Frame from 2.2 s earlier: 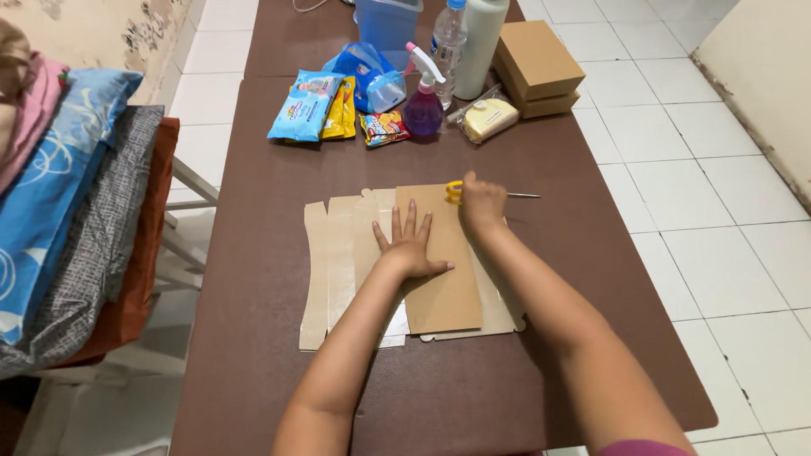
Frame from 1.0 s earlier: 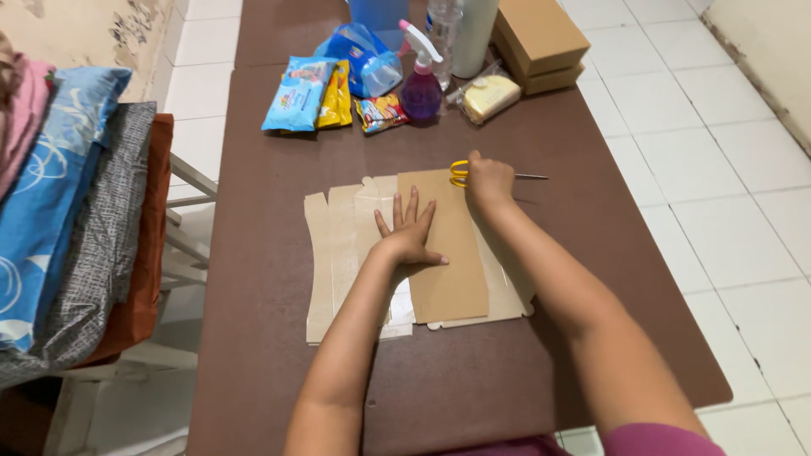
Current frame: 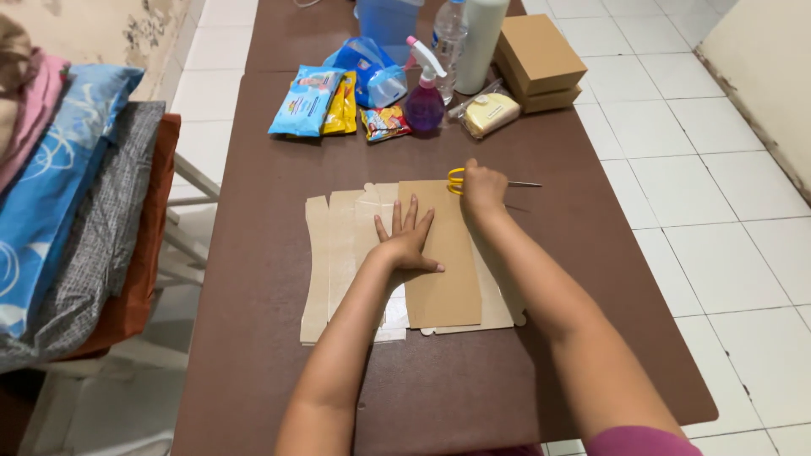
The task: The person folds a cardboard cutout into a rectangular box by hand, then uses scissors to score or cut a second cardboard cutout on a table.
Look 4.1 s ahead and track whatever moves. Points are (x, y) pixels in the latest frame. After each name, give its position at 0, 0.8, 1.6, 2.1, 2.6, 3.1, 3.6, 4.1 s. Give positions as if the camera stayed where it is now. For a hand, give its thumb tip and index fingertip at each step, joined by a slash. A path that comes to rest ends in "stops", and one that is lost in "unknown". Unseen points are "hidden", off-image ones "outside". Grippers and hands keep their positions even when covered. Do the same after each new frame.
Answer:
yellow-handled scissors: (460, 181) (470, 221) (486, 297) (460, 182) (480, 298) (526, 230) (551, 224) (548, 228)
brown cardboard box cutout: (426, 256) (428, 257) (425, 252) (427, 253) (426, 256) (447, 250) (498, 236) (452, 277)
left hand: (440, 277)/(429, 208) (443, 279)/(431, 209) (442, 275)/(430, 206) (441, 276)/(430, 206) (438, 277)/(428, 209) (443, 253)/(403, 235) (465, 297)/(505, 257) (453, 365)/(469, 335)
right hand: (467, 183)/(471, 175) (478, 222)/(479, 217) (496, 296)/(498, 291) (464, 182)/(473, 175) (489, 291)/(492, 290) (528, 232)/(528, 203) (540, 228)/(559, 202) (542, 232)/(550, 208)

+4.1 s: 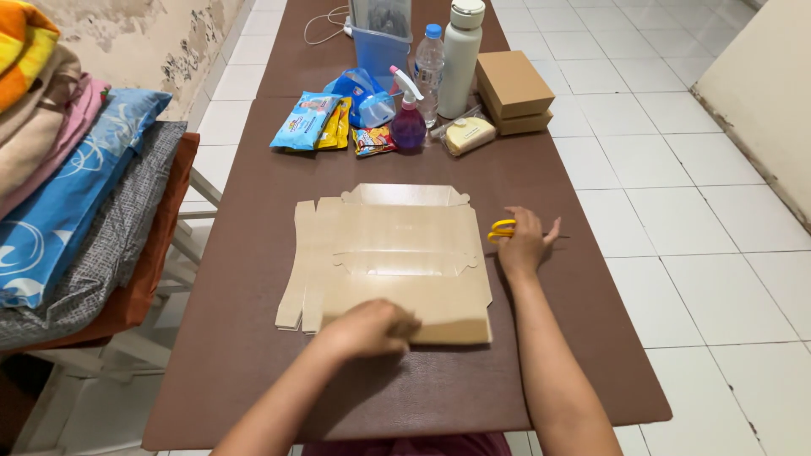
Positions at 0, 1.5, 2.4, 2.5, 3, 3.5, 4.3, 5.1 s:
yellow-handled scissors: (507, 229) (450, 247) (437, 209) (437, 215) (436, 212) (435, 210) (476, 255) (475, 242)
brown cardboard box cutout: (405, 263) (411, 328) (414, 320) (415, 324) (417, 317) (413, 319) (408, 297) (403, 278)
left hand: (401, 342)/(419, 317) (427, 231)/(433, 223) (420, 227)/(417, 202) (420, 227)/(417, 203) (417, 223)/(415, 201) (417, 224)/(415, 201) (429, 198)/(425, 186) (433, 223)/(437, 201)
right hand: (502, 233)/(508, 210) (443, 252)/(444, 222) (448, 212)/(448, 204) (449, 216)/(449, 209) (448, 213)/(448, 207) (447, 213)/(447, 207) (463, 257)/(465, 259) (462, 247)/(463, 253)

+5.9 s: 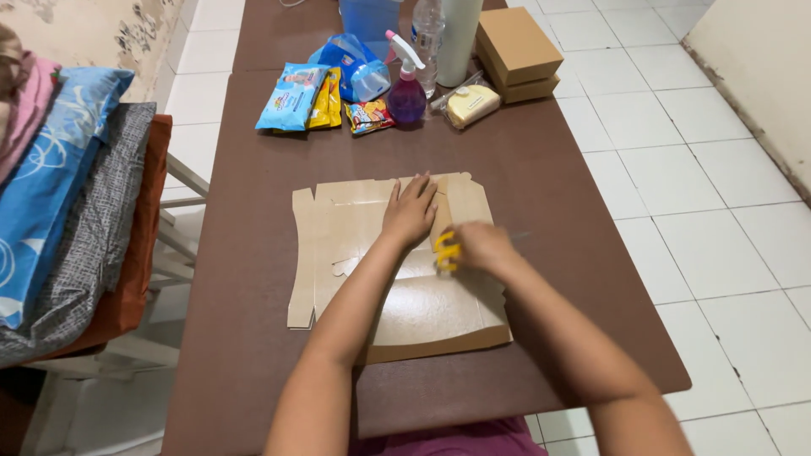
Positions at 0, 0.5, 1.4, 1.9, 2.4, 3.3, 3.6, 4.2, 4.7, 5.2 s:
yellow-handled scissors: (449, 251) (449, 199) (452, 215) (445, 188) (444, 187) (489, 243) (498, 232) (448, 277) (449, 239) (450, 238)
brown cardboard box cutout: (412, 272) (413, 272) (407, 269) (406, 268) (405, 268) (414, 273) (408, 246) (392, 242) (393, 235) (394, 233)
left hand: (434, 206)/(433, 182) (432, 207)/(433, 182) (429, 206)/(429, 179) (428, 208)/(429, 183) (429, 208)/(429, 183) (449, 234)/(444, 194) (458, 207)/(458, 185) (426, 230)/(430, 209) stops
right hand: (454, 257)/(451, 232) (458, 198)/(458, 193) (462, 215)/(462, 208) (456, 184)/(456, 180) (457, 186)/(456, 180) (477, 248)/(483, 248) (482, 236)/(479, 236) (449, 281)/(444, 240) (450, 239)/(462, 235) (462, 234)/(463, 232)

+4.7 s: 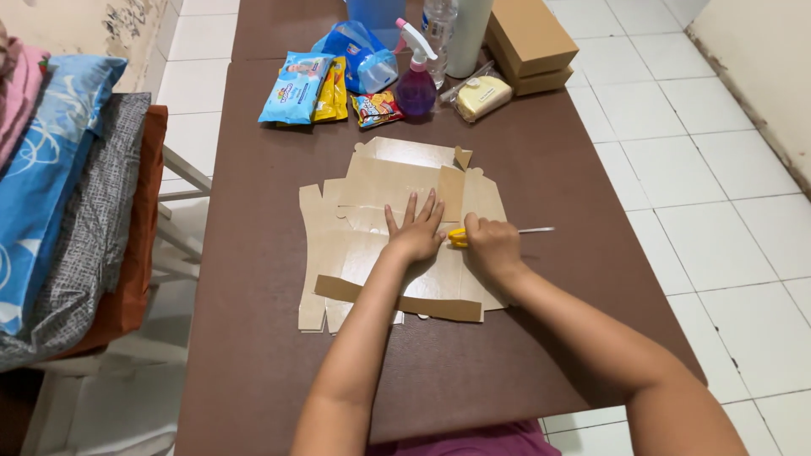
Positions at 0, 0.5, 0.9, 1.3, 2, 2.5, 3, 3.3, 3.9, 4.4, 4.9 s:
yellow-handled scissors: (463, 237) (462, 236) (460, 225) (496, 236) (503, 243) (451, 291) (476, 251) (464, 196) (464, 195) (470, 222) (487, 259)
brown cardboard box cutout: (403, 231) (404, 229) (406, 227) (403, 236) (402, 220) (399, 211) stops
left hand: (443, 233)/(441, 202) (441, 232)/(441, 200) (441, 231)/(441, 199) (433, 333)/(434, 286) (469, 288)/(465, 234) (454, 227)/(453, 189) (448, 225)/(440, 195) (447, 226)/(442, 195) (448, 223)/(442, 194) (448, 226)/(441, 196) (456, 260)/(466, 222)
right hand: (463, 237)/(476, 234) (475, 232)/(476, 230) (469, 225)/(471, 221) (487, 243)/(499, 235) (492, 251)/(501, 241) (458, 296)/(459, 259) (472, 249)/(490, 248) (476, 197)/(477, 189) (477, 192)/(477, 182) (482, 223)/(482, 215) (489, 264)/(500, 248)

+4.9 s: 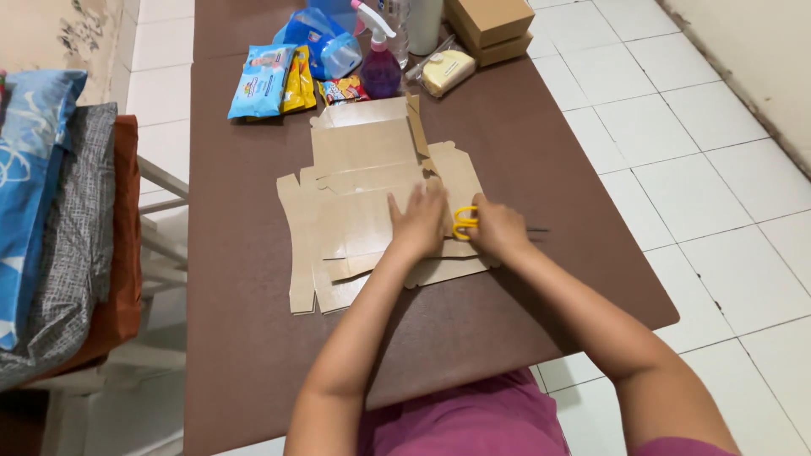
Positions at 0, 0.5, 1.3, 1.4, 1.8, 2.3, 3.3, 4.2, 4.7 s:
yellow-handled scissors: (468, 223) (497, 228) (464, 220) (459, 200) (470, 227) (467, 221) (486, 193) (463, 189) (447, 219)
brown cardboard box cutout: (374, 187) (374, 184) (374, 183) (375, 179) (375, 174) (369, 171) (435, 207) (421, 290) (430, 285)
left hand: (438, 228)/(443, 190) (454, 237)/(449, 198) (453, 238)/(443, 193) (454, 238)/(440, 188) (455, 239)/(437, 187) (442, 229)/(430, 182) (411, 279)/(417, 264) (449, 225)/(434, 189) (450, 222)/(430, 176)
right hand: (469, 228)/(478, 211) (486, 238)/(493, 219) (475, 211)/(479, 212) (470, 201)/(471, 199) (479, 218)/(484, 217) (479, 215)/(479, 213) (487, 198)/(491, 181) (457, 200)/(464, 185) (447, 227)/(439, 195)

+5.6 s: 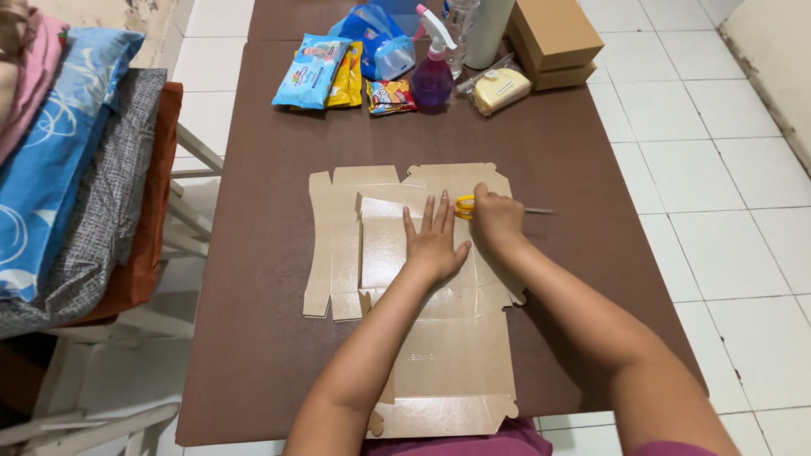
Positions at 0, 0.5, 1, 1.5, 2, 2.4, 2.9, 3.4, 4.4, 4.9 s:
yellow-handled scissors: (469, 208) (470, 214) (505, 239) (497, 223) (458, 273) (484, 230) (476, 184) (475, 175) (484, 243) (512, 245)
brown cardboard box cutout: (433, 310) (433, 314) (430, 312) (441, 281) (442, 282) (439, 280) (440, 278) (435, 274) (434, 278) (436, 265)
left hand: (468, 246)/(450, 203) (455, 229)/(450, 210) (459, 208)/(455, 202) (461, 217)/(462, 187) (461, 200)/(453, 174) (461, 208)/(459, 182) (456, 205)/(455, 179) (456, 201)/(455, 176) (458, 209)/(455, 176) (478, 216)/(487, 194)
right hand: (483, 210)/(484, 202) (483, 213)/(485, 208) (495, 246)/(504, 246) (486, 231)/(502, 231) (467, 279)/(467, 248) (491, 231)/(499, 227) (485, 183)/(488, 177) (484, 175)/(487, 168) (491, 246)/(499, 235) (500, 251)/(508, 252)

